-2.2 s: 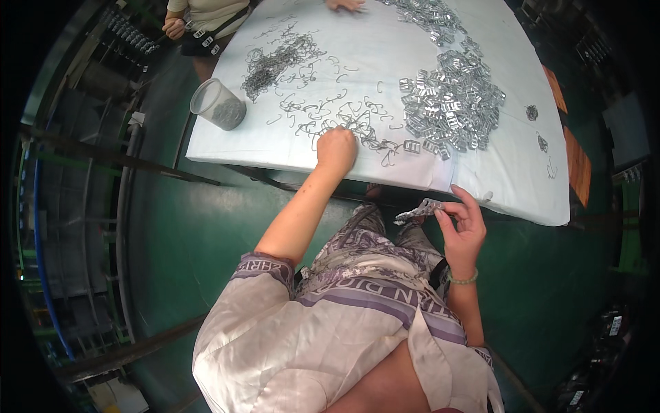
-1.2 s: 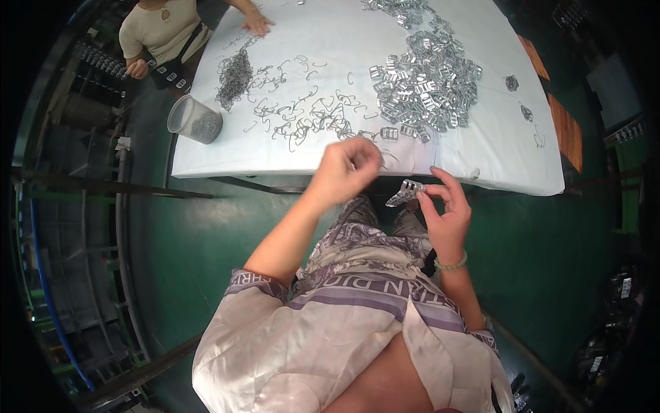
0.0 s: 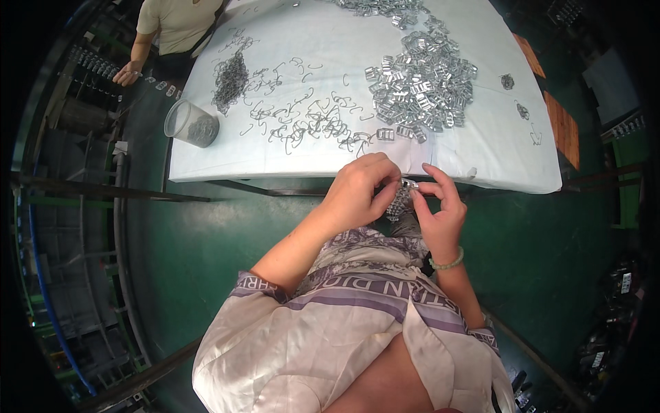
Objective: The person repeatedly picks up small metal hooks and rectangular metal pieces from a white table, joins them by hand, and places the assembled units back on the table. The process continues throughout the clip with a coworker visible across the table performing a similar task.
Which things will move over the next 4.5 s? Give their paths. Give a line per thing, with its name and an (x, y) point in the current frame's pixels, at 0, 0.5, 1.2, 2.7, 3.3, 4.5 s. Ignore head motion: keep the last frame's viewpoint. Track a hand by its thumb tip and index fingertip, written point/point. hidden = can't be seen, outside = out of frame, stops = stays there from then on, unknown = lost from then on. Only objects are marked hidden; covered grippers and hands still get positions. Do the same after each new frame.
chain of linked metal buckles and hooks: (399, 200) (400, 192) (403, 187) (391, 197) (399, 205) (395, 199)
rectangular metal buckle: (420, 135) (420, 135) (413, 157) hidden hidden hidden
left hand: (393, 187)/(394, 180) (393, 184)/(394, 181) (395, 180)/(392, 177) (342, 137)/(342, 138) (335, 134)/(334, 136) (325, 135)/(325, 133)
right hand: (415, 191)/(426, 166) (426, 170)/(430, 154) (423, 160)/(416, 164) (419, 187)/(420, 190) (418, 188)/(418, 191) (410, 183)/(410, 185)

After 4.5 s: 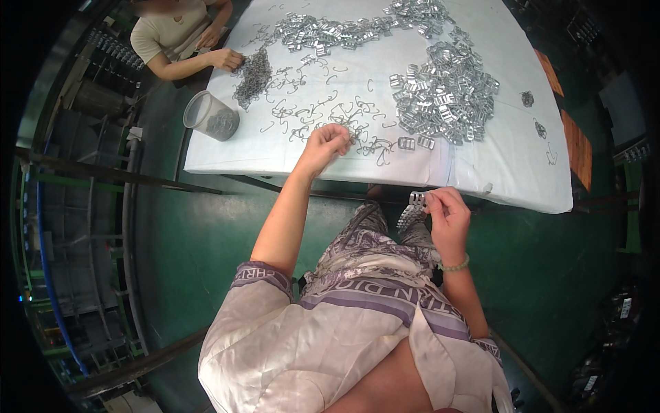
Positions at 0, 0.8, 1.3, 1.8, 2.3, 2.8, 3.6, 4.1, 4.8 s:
chain of linked metal buckles and hooks: (412, 209) (417, 203) (420, 203) (415, 193) (424, 193) (418, 210) (419, 207) (422, 211) (424, 200)
rectangular metal buckle: (425, 142) (425, 142) (425, 142) (430, 141) (429, 173) (429, 185) hidden hidden hidden
small wire hook: (348, 139) (419, 191) (420, 188) (413, 182) (420, 180) hidden hidden hidden hidden
left hand: (347, 139)/(347, 137) (413, 196)/(414, 188) (410, 196)/(412, 191) (404, 188)/(406, 184) (415, 187)/(415, 183) (418, 199)/(417, 195) (308, 113)/(310, 114) (312, 97)/(311, 97) (318, 105)/(314, 104)
right hand: (429, 194)/(428, 196) (433, 192)/(430, 196) (437, 178)/(436, 176) (436, 147)/(437, 146) (439, 179)/(439, 183) (438, 187)/(441, 185) (443, 205)/(446, 204) (451, 205)/(454, 205) (449, 201)/(452, 199)

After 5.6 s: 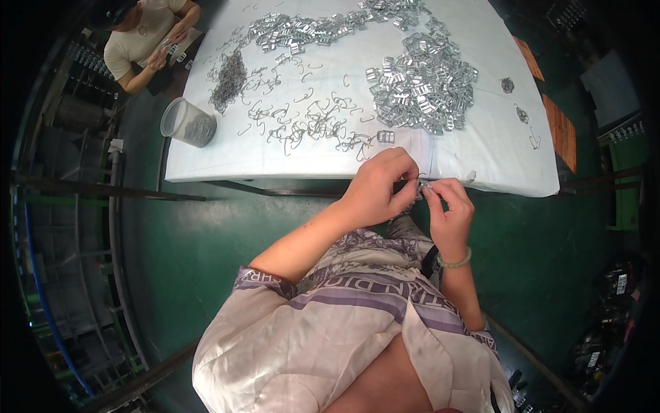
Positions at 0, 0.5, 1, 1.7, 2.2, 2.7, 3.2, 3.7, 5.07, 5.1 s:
chain of linked metal buckles and hooks: (419, 191) (413, 192) (407, 201) (416, 199) (412, 188) (415, 184) (420, 194) (402, 208) (418, 194) (418, 194)
rectangular metal buckle: hidden hidden (451, 118) (442, 152) (416, 171) (417, 173) (424, 183) hidden hidden hidden
left hand: (411, 185)/(410, 177) (402, 185)/(406, 182) (402, 192)/(404, 190) (410, 192)/(409, 190) (405, 183)/(401, 180) (408, 186)/(401, 181) (410, 201)/(407, 197) (290, 106)/(290, 104) (411, 185)/(408, 180) (411, 186)/(408, 181)
right hand: (427, 189)/(432, 185) (442, 167)/(440, 163) (442, 121)/(447, 119) (443, 159)/(447, 144) (421, 182)/(429, 168) (424, 184)/(432, 173) (432, 190)/(439, 177) (440, 193)/(447, 183) (430, 196)/(434, 186) (428, 197)/(432, 187)

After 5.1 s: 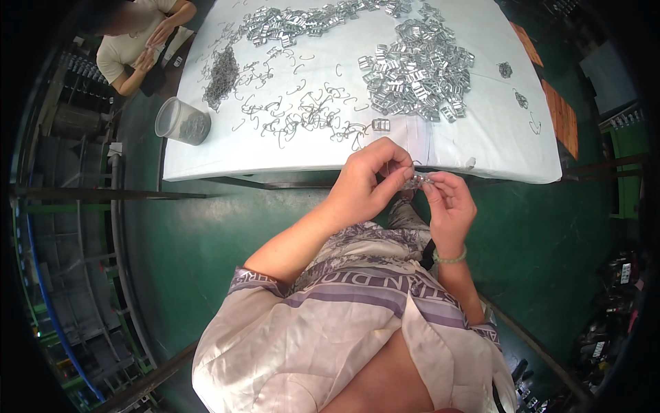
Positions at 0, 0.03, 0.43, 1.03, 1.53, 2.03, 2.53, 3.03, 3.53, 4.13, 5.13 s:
chain of linked metal buckles and hooks: (415, 183) (415, 183) (411, 184) (415, 181) (414, 188) (412, 194) (411, 197) (411, 183) (407, 189) (389, 198) (408, 199)
rectangular metal buckle: (448, 114) (448, 114) (448, 114) (448, 114) (448, 114) (448, 114) (456, 109) (410, 159) (398, 165) hidden hidden
small wire hook: (416, 165) (416, 165) (410, 166) (415, 167) (411, 179) hidden hidden hidden hidden hidden hidden
left hand: (406, 173)/(404, 169) (406, 174)/(404, 169) (401, 173)/(398, 169) (406, 175)/(403, 172) (404, 181)/(406, 178) (400, 187)/(404, 184) (400, 190)/(404, 188) (403, 176)/(401, 172) (401, 184)/(398, 179) (372, 174)/(376, 166) (232, 99)/(233, 100)
right hand: (427, 184)/(431, 173) (426, 185)/(430, 174) (421, 185)/(423, 175) (421, 182)/(423, 172) (429, 184)/(431, 169) (467, 126)/(472, 120) (446, 115)/(452, 112) (425, 167)/(420, 171) (419, 170)/(418, 170) (415, 189)/(416, 186) (442, 191)/(443, 189)

